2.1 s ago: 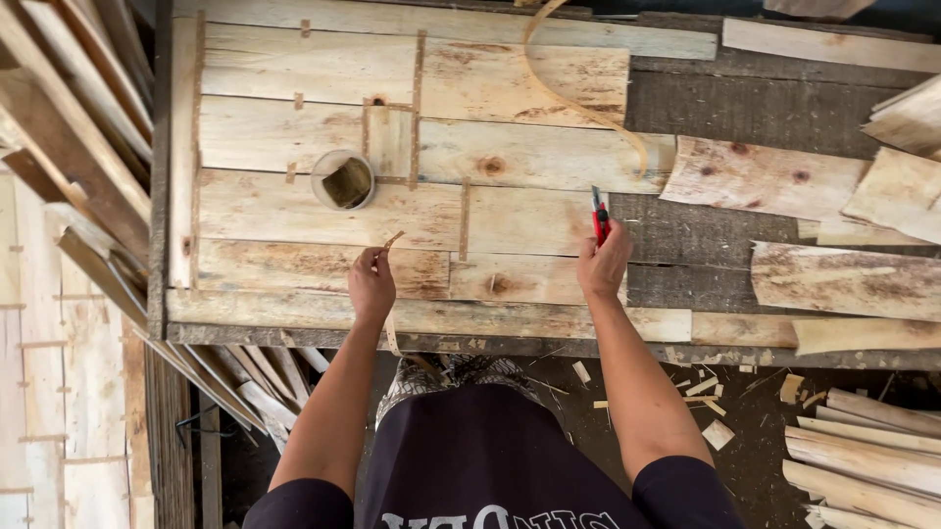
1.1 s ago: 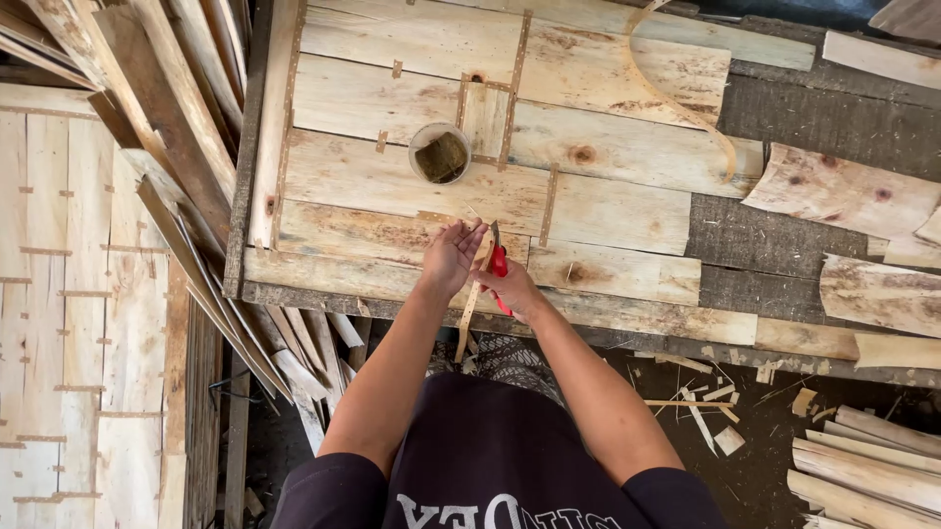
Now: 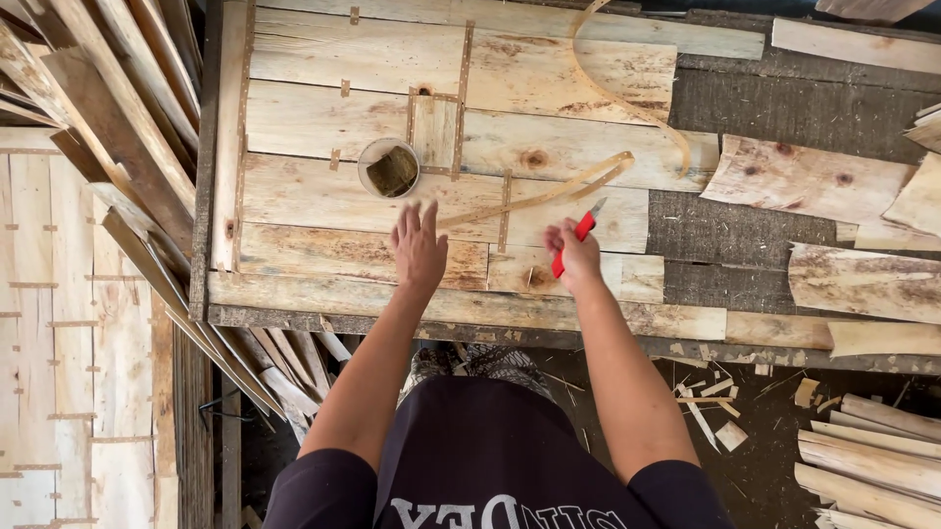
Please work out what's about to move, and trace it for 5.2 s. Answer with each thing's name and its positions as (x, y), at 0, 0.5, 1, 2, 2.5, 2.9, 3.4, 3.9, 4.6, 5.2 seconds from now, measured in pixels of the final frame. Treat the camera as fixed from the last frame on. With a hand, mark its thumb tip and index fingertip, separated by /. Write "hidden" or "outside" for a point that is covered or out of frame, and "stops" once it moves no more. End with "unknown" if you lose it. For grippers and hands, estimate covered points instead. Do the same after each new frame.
red utility knife: (578, 235) (522, 266) (517, 272) (469, 290) (442, 313) (451, 295) (454, 295) (393, 278) (385, 280) (384, 280)
left hand: (445, 239)/(431, 202) (436, 273)/(435, 236) (410, 268)/(384, 224) (387, 280)/(361, 243) (385, 282)/(359, 245) (384, 283)/(359, 245) (376, 288)/(358, 251) (372, 290)/(349, 256) stops
right hand: (566, 224)/(563, 218) (505, 266)/(504, 270) (501, 274)/(504, 278) (456, 299)/(463, 288) (446, 321)/(441, 302) (467, 309)/(455, 286) (470, 308)/(458, 283) (419, 282)/(387, 274) stops

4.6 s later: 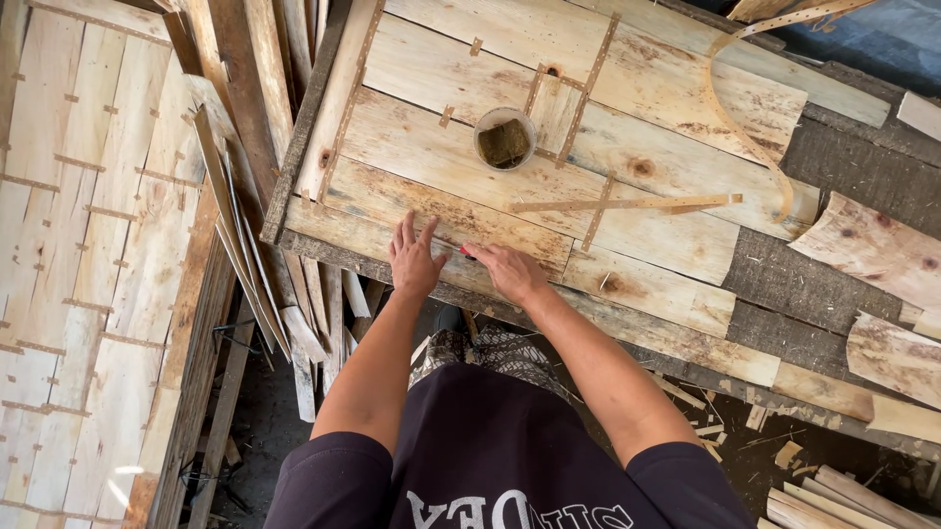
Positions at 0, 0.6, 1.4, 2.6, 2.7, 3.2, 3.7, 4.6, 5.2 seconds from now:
red utility knife: (468, 251) (466, 251) (465, 252) (476, 256) (477, 255) (479, 256) (481, 257) (486, 262) (493, 266)
right hand: (495, 259)/(463, 245) (497, 261)/(463, 246) (492, 262)/(460, 250) (506, 264)/(476, 253) (498, 265)/(476, 254) (506, 267)/(476, 256) (508, 270)/(478, 255) (510, 271)/(483, 257) (519, 279)/(491, 264)

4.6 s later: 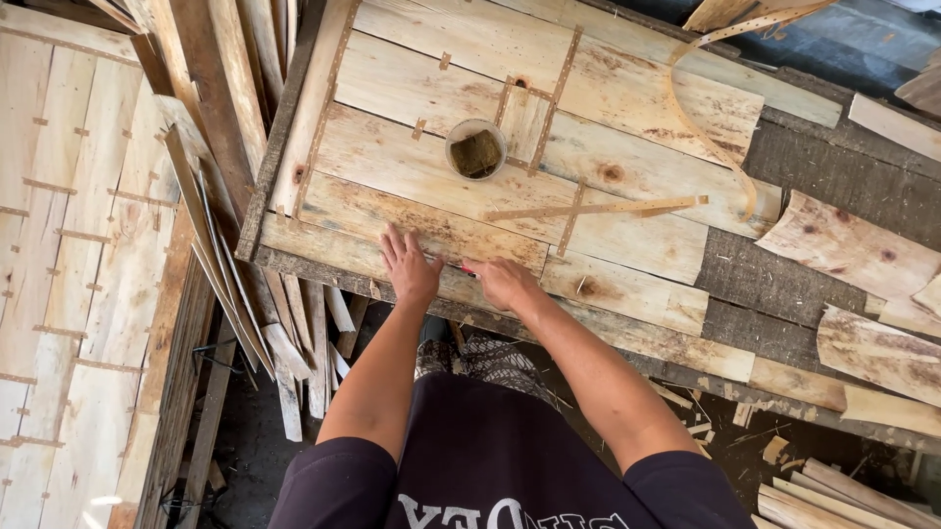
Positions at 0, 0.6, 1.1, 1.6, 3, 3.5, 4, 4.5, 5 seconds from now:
red utility knife: (468, 269) (474, 272) (479, 273) (481, 269) (505, 280) (503, 281) (507, 281) (517, 285) (517, 286)
left hand: (443, 260)/(410, 227) (441, 260)/(411, 228) (441, 259)/(409, 227) (440, 258)/(408, 225) (442, 260)/(410, 226) (471, 269)/(445, 229) (479, 271)/(441, 229) stops
right hand: (492, 277)/(465, 264) (501, 284)/(472, 270) (494, 279)/(474, 265) (502, 279)/(480, 265) (519, 290)/(501, 275) (525, 291)/(499, 276) (527, 293)/(503, 281) (539, 299)/(514, 281) (539, 295)/(515, 282)

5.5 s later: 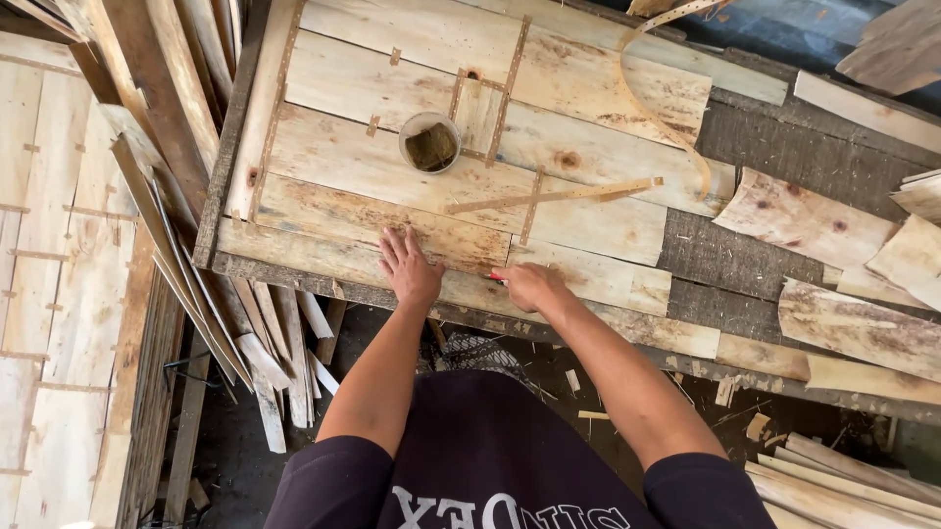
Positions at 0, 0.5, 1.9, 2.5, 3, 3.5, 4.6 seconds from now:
red utility knife: (497, 278) (499, 280) (513, 281) (516, 285) (527, 258) (527, 269) (523, 266)
left hand: (446, 265)/(405, 226) (470, 272)/(438, 231) (467, 274)/(440, 231) (459, 282)/(442, 234) (455, 282)/(450, 272) (454, 282)/(449, 270) (458, 286)/(463, 247)
right hand: (524, 286)/(496, 274) (525, 288)/(496, 278) (542, 294)/(511, 275) (548, 298)/(516, 282) (531, 263)/(534, 258) (518, 273)/(531, 268) (517, 272)/(525, 264)

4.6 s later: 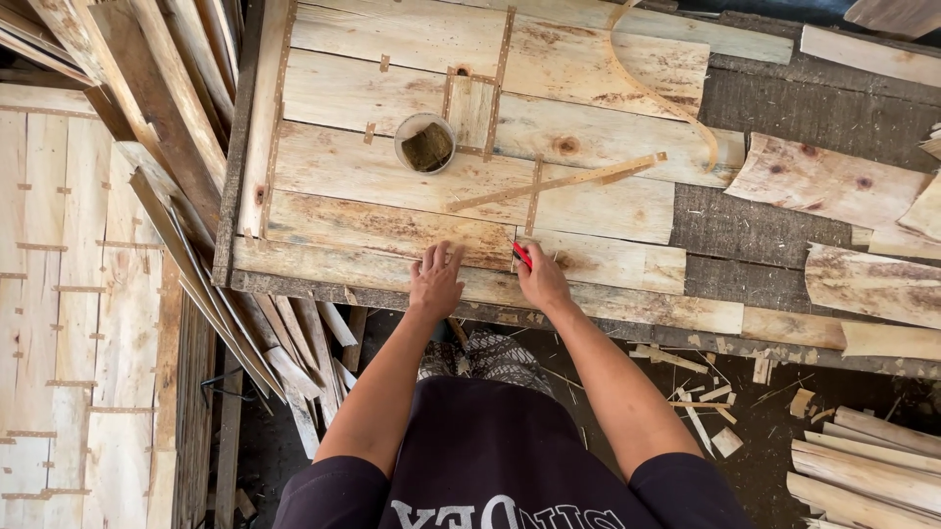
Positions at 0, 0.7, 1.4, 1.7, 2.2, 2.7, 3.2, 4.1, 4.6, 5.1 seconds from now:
red utility knife: (523, 257) (508, 263) (583, 248) (603, 247) (634, 251) stops
left hand: (460, 284)/(461, 244) (469, 267)/(460, 247) (483, 269)/(472, 232) (485, 272)/(473, 237) (473, 272)/(471, 239) (483, 268)/(470, 237) stops
right hand: (518, 264)/(525, 256) (510, 274)/(506, 244) (579, 252)/(586, 247) (598, 255)/(606, 243) (631, 257)/(647, 233) (544, 212)/(542, 183) (535, 204)/(532, 174) (543, 204)/(535, 168) (541, 199)/(534, 165) (525, 235)/(523, 224)

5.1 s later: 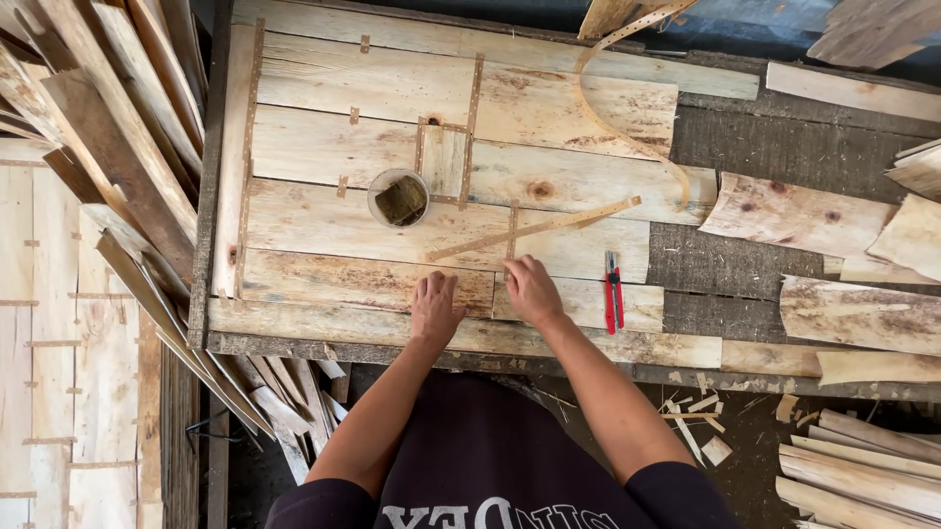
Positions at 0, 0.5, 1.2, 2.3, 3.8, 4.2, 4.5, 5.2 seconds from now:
short strip of brown paper tape: (534, 229) (536, 231) (590, 240) (598, 258) (441, 280) (413, 271) (402, 260) (332, 252)
left hand: (466, 313)/(452, 279) (458, 311)/(452, 280) (458, 312)/(449, 282) (462, 303)/(452, 282) (427, 263)/(426, 267) (361, 234)/(358, 217) (380, 227)/(369, 206) (388, 225)/(393, 234)
right hand: (507, 277)/(505, 265) (518, 255)/(513, 220) (520, 274)/(523, 245) (508, 267)/(515, 268) (434, 258)/(437, 261) (433, 236)/(424, 238) (433, 206)/(420, 206) (410, 218)/(410, 203)

